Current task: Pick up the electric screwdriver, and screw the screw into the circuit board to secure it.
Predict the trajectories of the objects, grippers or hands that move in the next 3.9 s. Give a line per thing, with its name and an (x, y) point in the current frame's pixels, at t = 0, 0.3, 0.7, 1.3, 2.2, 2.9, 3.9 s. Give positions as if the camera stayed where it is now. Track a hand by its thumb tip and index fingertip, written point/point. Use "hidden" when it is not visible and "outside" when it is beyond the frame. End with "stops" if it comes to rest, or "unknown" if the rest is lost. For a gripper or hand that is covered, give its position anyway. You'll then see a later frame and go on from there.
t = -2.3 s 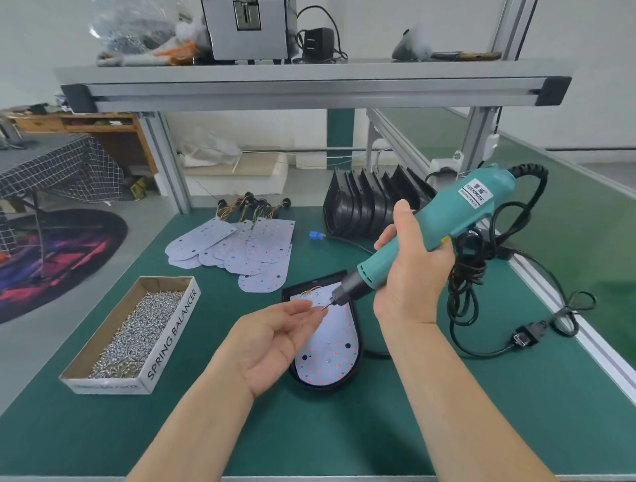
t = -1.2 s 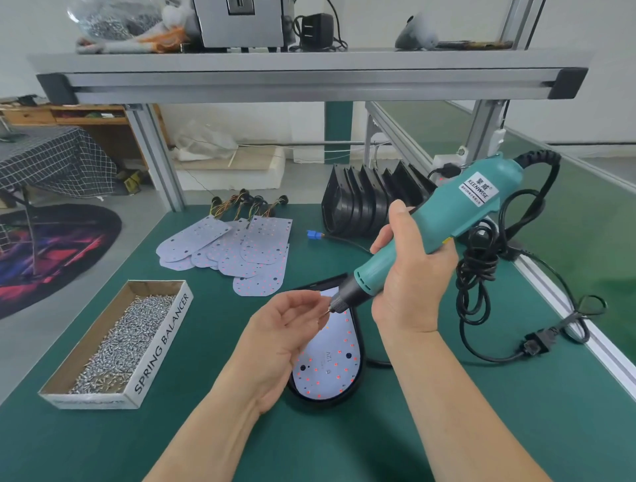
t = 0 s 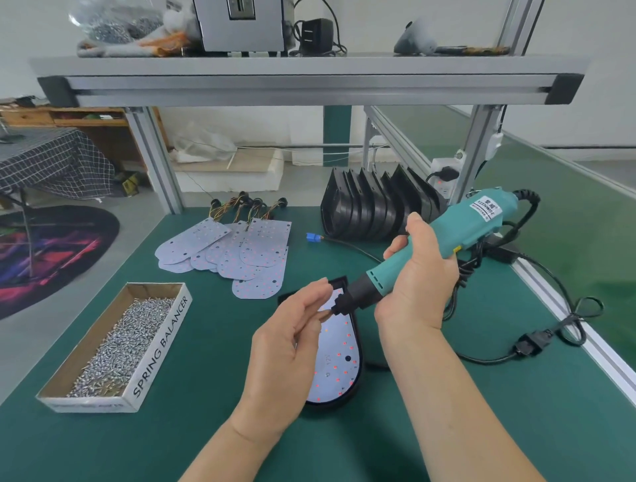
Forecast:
teal electric screwdriver: (432, 244) (431, 232) (385, 207) (361, 209) (346, 219) (439, 185) (476, 295)
black casing with fitted circuit board: (332, 350) (332, 350) (343, 345) (352, 342) (345, 347) (352, 338) (331, 321)
left hand: (311, 322)/(328, 286) (288, 331)/(299, 274) (327, 330)/(301, 329) (331, 325)/(330, 323) (330, 327)/(326, 328) (333, 329)/(331, 323) (307, 302)/(314, 300)
right hand: (409, 217)/(419, 232) (408, 205)/(420, 221) (355, 196)/(366, 213) (335, 205)/(344, 221) (319, 215)/(334, 234) (396, 168)/(409, 180) (407, 290)/(406, 288)

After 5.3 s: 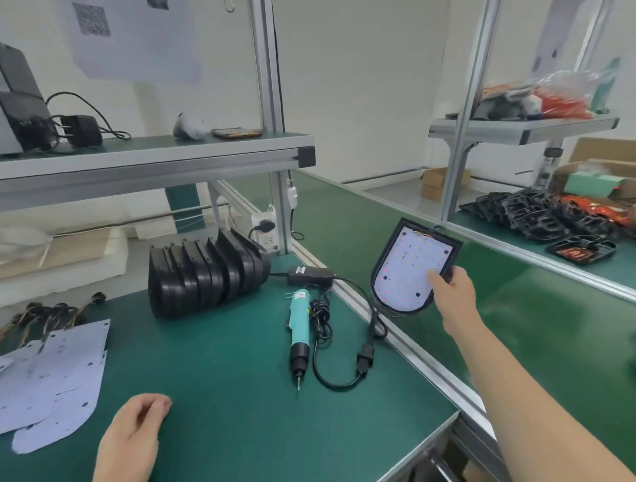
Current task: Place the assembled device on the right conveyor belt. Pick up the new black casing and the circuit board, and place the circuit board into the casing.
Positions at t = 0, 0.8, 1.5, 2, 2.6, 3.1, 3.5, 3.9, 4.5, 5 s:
black casing with fitted circuit board: (414, 268) (524, 309) (516, 315) (516, 315) hidden hidden hidden hidden hidden hidden
black plastic casing: hidden hidden hidden hidden (157, 283) (160, 275) (130, 302) (152, 353) (150, 365) (151, 365)
left hand: (164, 400)/(172, 399) (169, 400)/(176, 399) (168, 403)/(173, 402) (174, 403)/(175, 404) (155, 327)/(157, 324) (172, 278)/(164, 286) (171, 306)/(160, 317) (196, 387)/(184, 388) (86, 319)/(97, 329) (70, 323)/(89, 320)
right hand: (431, 272)/(435, 273) (527, 318)/(532, 330) (461, 318)/(457, 312) (306, 306)/(317, 288) (210, 348)/(206, 332) (194, 350)/(192, 337) (203, 331)/(195, 337) (183, 343)/(197, 327) (185, 357)/(181, 345) (186, 358)/(181, 345)

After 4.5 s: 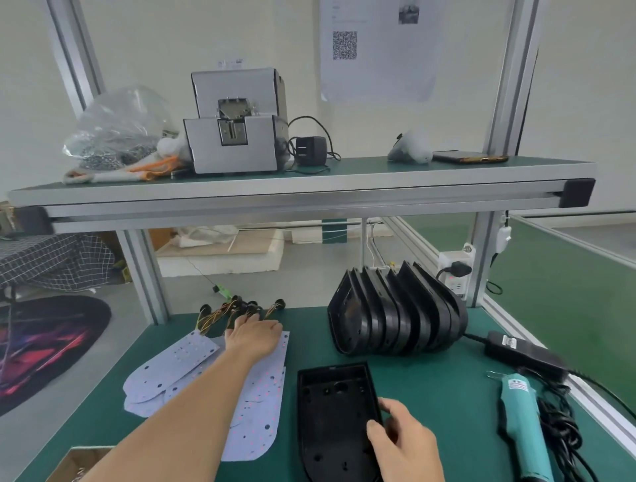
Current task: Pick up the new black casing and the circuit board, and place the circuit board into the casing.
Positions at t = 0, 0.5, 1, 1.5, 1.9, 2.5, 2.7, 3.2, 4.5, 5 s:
black plastic casing: (336, 422) (337, 422) (338, 427) (336, 455) outside outside outside outside outside outside
white circuit board with cable: (260, 373) (264, 373) (247, 374) (261, 401) outside (304, 450) (299, 480) outside outside outside
left hand: (271, 327)/(276, 339) (259, 327)/(272, 328) (266, 306)/(263, 315) (260, 333)/(274, 338) (244, 390)/(244, 413) (279, 334)/(284, 347) (242, 413)/(248, 415) outside (312, 440)/(329, 441) (297, 425)/(303, 446)
right hand: (367, 422)/(365, 405) (367, 424)/(364, 405) (367, 414)/(365, 402) (372, 433)/(363, 431) (395, 476)/(386, 479) (382, 398)/(372, 403) (416, 343)/(409, 363) (393, 317)/(393, 343) (473, 238)/(477, 263) (411, 306)/(412, 321)

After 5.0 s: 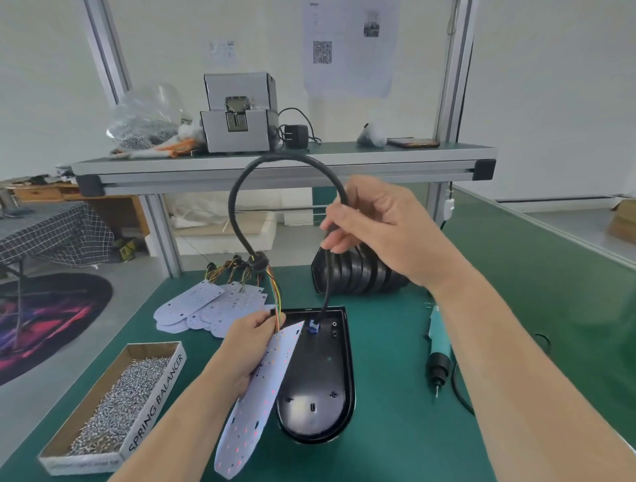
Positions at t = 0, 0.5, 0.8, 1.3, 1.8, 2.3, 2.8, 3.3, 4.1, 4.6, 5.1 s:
black plastic casing: (316, 373) (317, 333) (309, 342) (287, 332) (313, 370) (289, 367) (311, 372) (314, 368) (314, 363) (316, 348) (314, 339)
white circuit board with cable: (260, 398) (247, 360) (236, 371) (219, 367) (245, 390) (220, 389) (242, 400) (248, 410) (238, 401) (249, 390) (287, 383)
left hand: (283, 313)/(287, 329) (283, 275)/(280, 294) (286, 280)/(283, 303) (261, 273)/(262, 292) (289, 289)/(277, 312) (274, 293)/(279, 306) (272, 293)/(257, 316) (282, 300)/(290, 312) (278, 293)/(296, 297) (275, 283)/(287, 289) (271, 286)/(284, 285)
right hand: (333, 211)/(337, 222) (351, 227)/(336, 204) (347, 305)/(310, 280) (387, 341)/(385, 339) (254, 257)/(269, 267) (310, 294)/(298, 282) (314, 308)/(314, 310) (315, 312)/(315, 308) (323, 269)/(313, 324) (341, 269)/(344, 306) (315, 339)/(310, 337)

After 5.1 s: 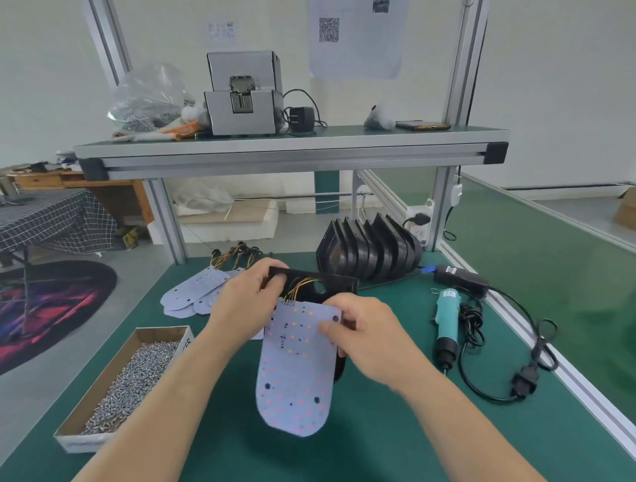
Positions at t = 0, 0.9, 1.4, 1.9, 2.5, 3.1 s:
black plastic casing: (323, 323) (299, 334) (307, 344) (309, 347) (302, 347) (281, 374)
white circuit board with cable: (297, 366) (299, 336) (309, 344) (309, 349) (307, 356) hidden
left hand: (280, 271)/(293, 270) (284, 266)/(289, 274) (294, 271)/(297, 278) (307, 297)/(297, 283) (279, 333)/(279, 311) (225, 335)/(243, 300)
right hand: (325, 323)/(320, 321) (334, 290)/(334, 272) (329, 325)/(327, 337) (329, 290)/(331, 293) (345, 343)/(311, 319) (308, 325)/(329, 342)

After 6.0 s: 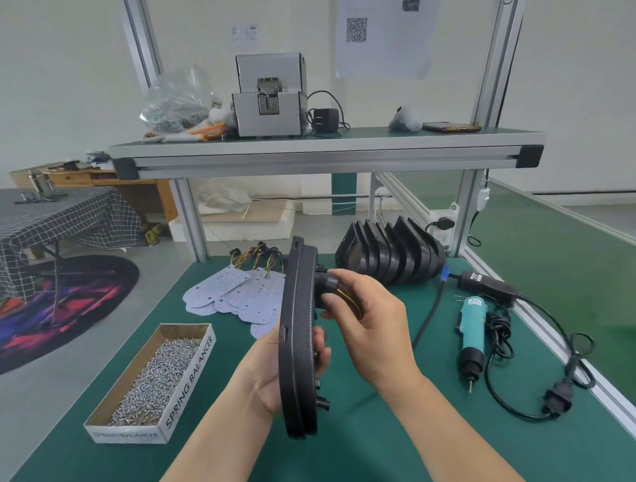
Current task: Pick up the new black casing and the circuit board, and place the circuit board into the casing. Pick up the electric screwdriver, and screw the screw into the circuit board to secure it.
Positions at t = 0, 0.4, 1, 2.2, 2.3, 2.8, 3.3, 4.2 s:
black plastic casing: (299, 338) (300, 343) (319, 354) (336, 380) (337, 380) (326, 385) (306, 381) (306, 381)
white circuit board with cable: hidden hidden (321, 355) (335, 382) (336, 383) (324, 388) (307, 383) (307, 383)
right hand: (328, 292)/(326, 272) (328, 300)/(325, 286) (366, 297)/(336, 310) (350, 340)/(348, 328) (352, 342)/(352, 333) (344, 343)/(343, 341) (436, 318)/(448, 306) (452, 333)/(472, 332)

